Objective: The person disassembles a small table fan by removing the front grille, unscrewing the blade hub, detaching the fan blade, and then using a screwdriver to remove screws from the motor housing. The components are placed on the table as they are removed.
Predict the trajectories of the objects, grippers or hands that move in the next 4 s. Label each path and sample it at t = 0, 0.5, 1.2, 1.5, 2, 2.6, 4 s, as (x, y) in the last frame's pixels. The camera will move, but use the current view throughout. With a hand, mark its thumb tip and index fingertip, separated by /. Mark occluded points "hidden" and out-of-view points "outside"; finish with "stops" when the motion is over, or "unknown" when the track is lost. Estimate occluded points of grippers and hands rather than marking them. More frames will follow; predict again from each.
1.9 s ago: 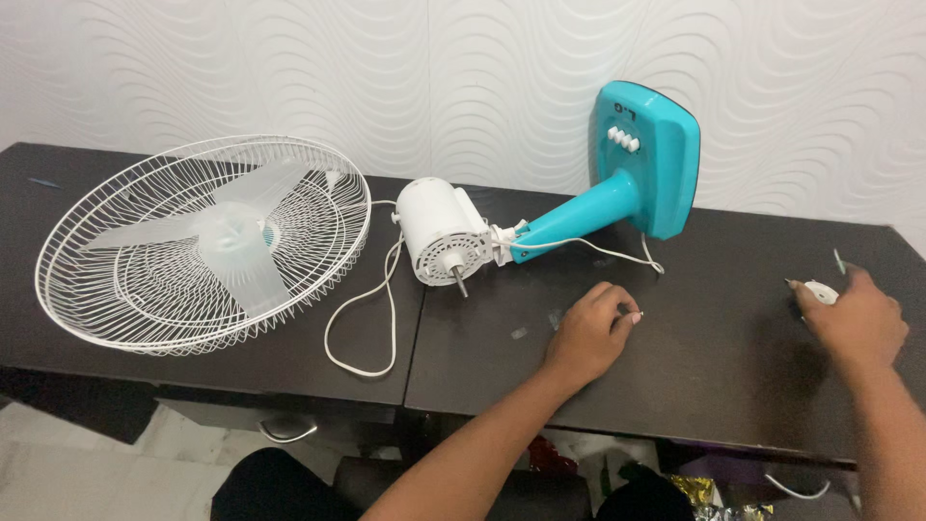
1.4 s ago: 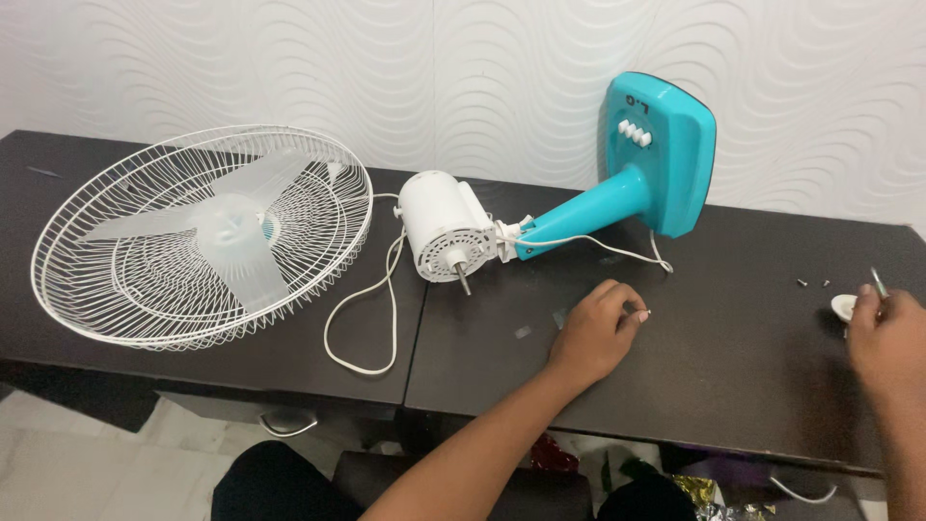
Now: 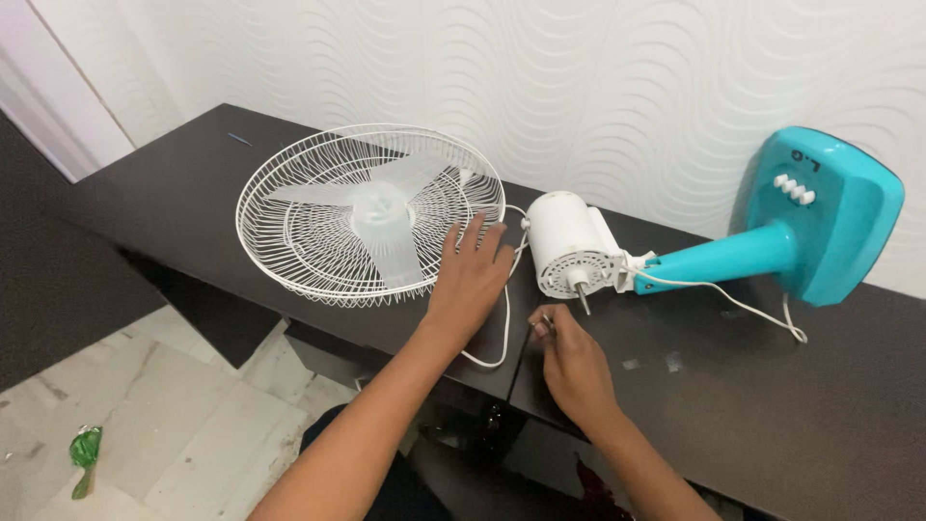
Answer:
white wire fan grille with clear blade: (370, 214) (323, 192) (283, 168) stops
green-handled screwdriver: (550, 324) (551, 314) (517, 291) (482, 265) (440, 239) (423, 228) (447, 218)
left hand: (498, 266)/(503, 253) (407, 257)/(410, 250) (401, 246)/(396, 238) (405, 245)/(400, 242) (397, 242)/(388, 241) stops
right hand: (543, 327)/(541, 319) (541, 316)/(540, 310) (506, 292)/(505, 286) (471, 264)/(472, 259) (431, 250)/(433, 241) (412, 238)/(414, 231) (427, 239)/(426, 219)

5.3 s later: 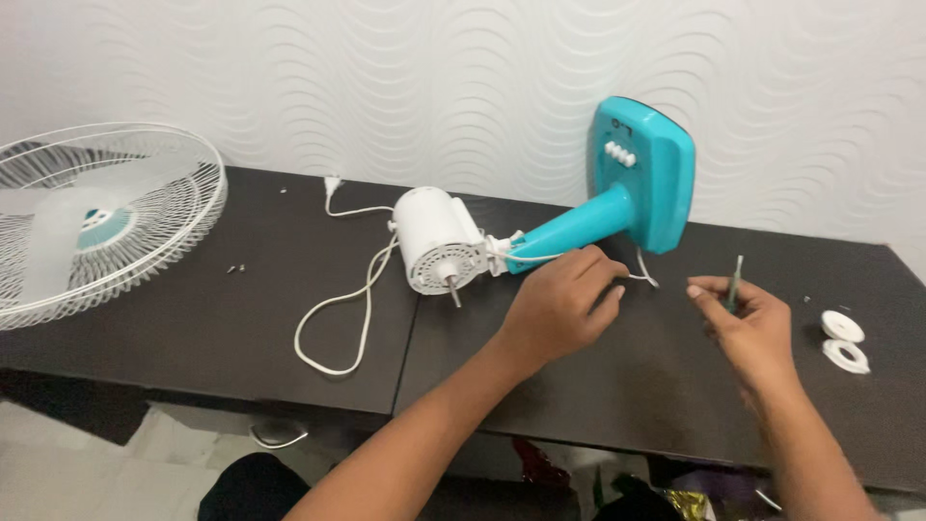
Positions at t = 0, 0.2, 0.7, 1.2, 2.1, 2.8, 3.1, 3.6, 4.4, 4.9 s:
green-handled screwdriver: (735, 285) (810, 302) (826, 274) (794, 282) (809, 285) (715, 285) (778, 278) (749, 277) (696, 275) (515, 248)
round white blade cap: (842, 326) (842, 326) (842, 326) (842, 326) (842, 326) (842, 326) (842, 326) (846, 327) (699, 266) (479, 233)
white plastic locking ring: (845, 356) (845, 356) (845, 356) (845, 356) (845, 356) (845, 356) (846, 351) (846, 346) (703, 281) (494, 243)
small metal screw: (806, 298) hidden hidden hidden (795, 315) (672, 303) hidden hidden hidden hidden
left hand: (618, 292)/(620, 276) (646, 314)/(653, 295) (636, 329)/(641, 310) (626, 327)/(633, 306) (629, 326)/(634, 305) (668, 312)/(674, 296) (661, 318)/(656, 312) (654, 333)/(649, 327) (602, 306)/(597, 297) (398, 279)/(394, 264)
right hand: (695, 295)/(693, 289) (785, 307)/(788, 300) (814, 290)/(839, 295) (801, 302)/(818, 303) (803, 319)/(819, 311) (680, 304)/(679, 299) (741, 287)/(752, 284) (815, 338)/(876, 314) (681, 275)/(697, 271) (484, 231)/(490, 213)

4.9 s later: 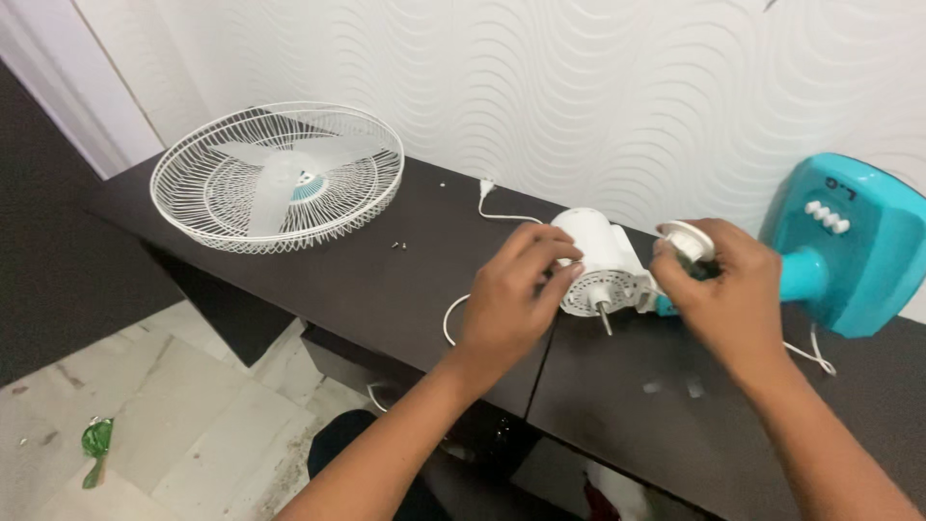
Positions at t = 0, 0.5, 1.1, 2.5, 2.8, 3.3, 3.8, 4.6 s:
green-handled screwdriver: (692, 265) (448, 254) hidden (443, 233) stops
round white blade cap: (690, 239) (448, 244) (425, 218) (414, 217) (414, 217) (414, 217) (414, 217) (412, 208)
white plastic locking ring: (686, 253) hidden hidden (433, 211) stops
left hand: (577, 269)/(576, 255) (393, 257)/(389, 252) (396, 243)/(393, 240) (391, 245)/(384, 228) (384, 243)/(381, 229) (387, 244)/(384, 223) (400, 245)/(393, 221) (400, 245)/(394, 219)
right hand: (662, 242)/(671, 226) (437, 251)/(452, 250) (427, 232)/(425, 209) (442, 237)/(439, 232) (439, 240)/(438, 236) (438, 247)/(425, 233) (431, 247)/(422, 228) (434, 238)/(446, 220)

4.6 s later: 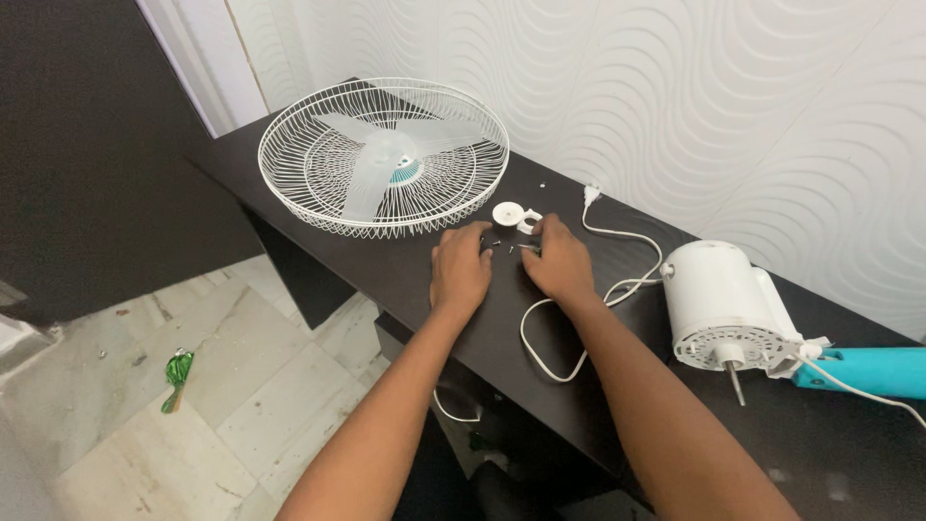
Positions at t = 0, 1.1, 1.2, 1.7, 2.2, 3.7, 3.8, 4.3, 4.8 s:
green-handled screwdriver: (531, 249) (530, 237) (534, 235) (534, 238) (535, 240) (530, 241) (532, 244) (553, 240) (720, 285)
white plastic locking ring: (530, 221) (530, 197) stops
left hand: (491, 253)/(488, 224) (490, 250)/(487, 226) (492, 247)/(492, 227) (501, 234)/(503, 216) (495, 255)/(491, 237) (505, 242)/(499, 217) (502, 242)/(498, 218) (503, 244)/(497, 221) (508, 232)/(502, 215)
right hand: (525, 249)/(539, 231) (518, 243)/(532, 195) (521, 244)/(539, 199) (514, 250)/(535, 243) (521, 242)/(530, 239) (524, 257)/(517, 235) (524, 256)/(517, 234) (538, 243)/(540, 220) (674, 267)/(683, 229)

